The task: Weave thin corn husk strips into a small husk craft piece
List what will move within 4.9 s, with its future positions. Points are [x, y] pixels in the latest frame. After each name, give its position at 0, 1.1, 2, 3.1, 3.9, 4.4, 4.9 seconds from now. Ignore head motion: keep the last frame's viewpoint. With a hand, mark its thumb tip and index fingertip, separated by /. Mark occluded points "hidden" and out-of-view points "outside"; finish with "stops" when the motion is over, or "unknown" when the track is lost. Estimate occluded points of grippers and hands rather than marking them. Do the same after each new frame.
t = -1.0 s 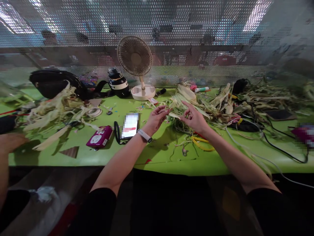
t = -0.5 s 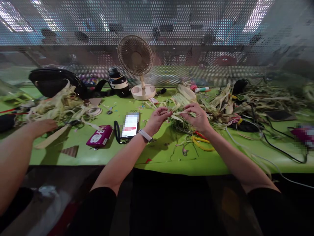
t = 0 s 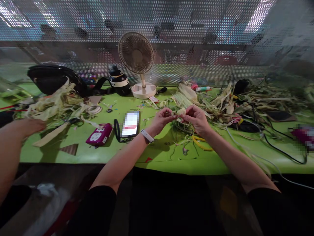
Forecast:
left hand: [178, 117]/[171, 115] [180, 118]/[175, 114] [180, 115]/[174, 115] [178, 113]/[173, 114] [176, 116]/[172, 113] [183, 124]/[179, 123] unknown
right hand: [181, 115]/[186, 114] [180, 117]/[181, 112] [179, 117]/[181, 110] [184, 110]/[185, 115] [187, 108]/[189, 114] [180, 115]/[182, 120] [180, 113]/[183, 119]

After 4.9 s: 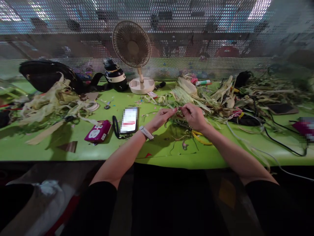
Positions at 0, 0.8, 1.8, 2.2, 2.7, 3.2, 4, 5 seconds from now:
right hand: [179, 108]/[183, 114] [187, 100]/[189, 105] [179, 108]/[182, 112] [179, 108]/[183, 111] [181, 108]/[185, 116] [180, 121]/[182, 122] [180, 106]/[185, 113] [180, 105]/[187, 113]

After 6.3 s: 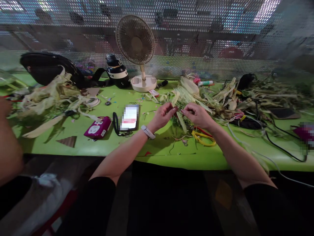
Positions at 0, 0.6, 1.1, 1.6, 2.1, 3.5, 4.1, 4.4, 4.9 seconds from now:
left hand: [179, 109]/[174, 113] [180, 113]/[180, 102] [182, 114]/[173, 112] [180, 111]/[179, 107] [180, 112]/[179, 113] [181, 118]/[180, 119] [176, 111]/[176, 108] [177, 113]/[177, 107] [179, 113]/[179, 102]
right hand: [182, 111]/[186, 116] [181, 116]/[182, 117] [179, 112]/[180, 113] [178, 113]/[178, 114] [183, 107]/[184, 109] [181, 107]/[183, 109] [186, 112]/[183, 108] [178, 114]/[179, 117] [180, 113]/[178, 116]

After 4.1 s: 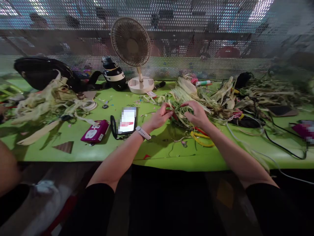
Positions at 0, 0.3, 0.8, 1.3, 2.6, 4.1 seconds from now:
small corn husk strip craft piece: [174, 110] [175, 109] [174, 110] [175, 110] [175, 112] [178, 118]
left hand: [174, 112]/[174, 109] [175, 114]/[175, 108] [177, 114]/[177, 103] [175, 112]/[178, 111] [175, 115]/[176, 112] [179, 116]/[181, 120]
right hand: [184, 113]/[181, 109] [176, 115]/[177, 118] [178, 113]/[177, 117] [178, 113]/[177, 114] [176, 116]/[178, 111] [181, 106]/[184, 110]

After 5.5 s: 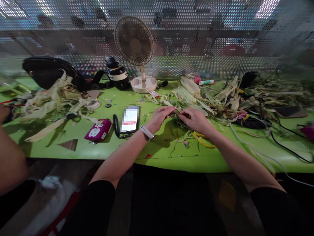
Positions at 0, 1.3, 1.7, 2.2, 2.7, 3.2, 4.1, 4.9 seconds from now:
small corn husk strip craft piece: [176, 111] [176, 110] [176, 111] [180, 114] [182, 115] [188, 110] [181, 112] [176, 113]
left hand: [176, 108]/[177, 111] [178, 107]/[176, 110] [180, 112]/[177, 113] [183, 120]/[180, 120] [183, 118]/[182, 121] [162, 98]/[163, 106] [183, 116]/[181, 119] [180, 109]/[176, 114]
right hand: [178, 116]/[182, 119] [176, 114]/[179, 116] [176, 112]/[180, 117] [180, 109]/[181, 112] [181, 107]/[185, 112] [191, 99]/[193, 105] [180, 110]/[180, 114] [177, 114]/[181, 114]

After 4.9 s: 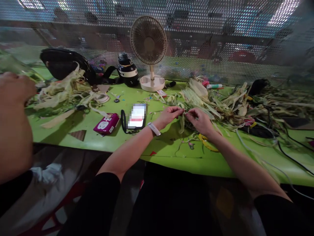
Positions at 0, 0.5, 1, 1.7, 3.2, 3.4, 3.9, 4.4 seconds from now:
left hand: [188, 110]/[183, 115] [188, 112]/[183, 115] [189, 111]/[184, 116] [182, 108]/[181, 112] [183, 110]/[183, 112] [184, 111]/[182, 113] [183, 112]/[180, 109] [184, 117]/[185, 114]
right hand: [185, 115]/[188, 116] [186, 114]/[185, 116] [189, 114]/[186, 115] [193, 106]/[191, 108] [186, 114]/[185, 114] [184, 115]/[184, 117] [182, 120]/[180, 121] [187, 112]/[188, 113]

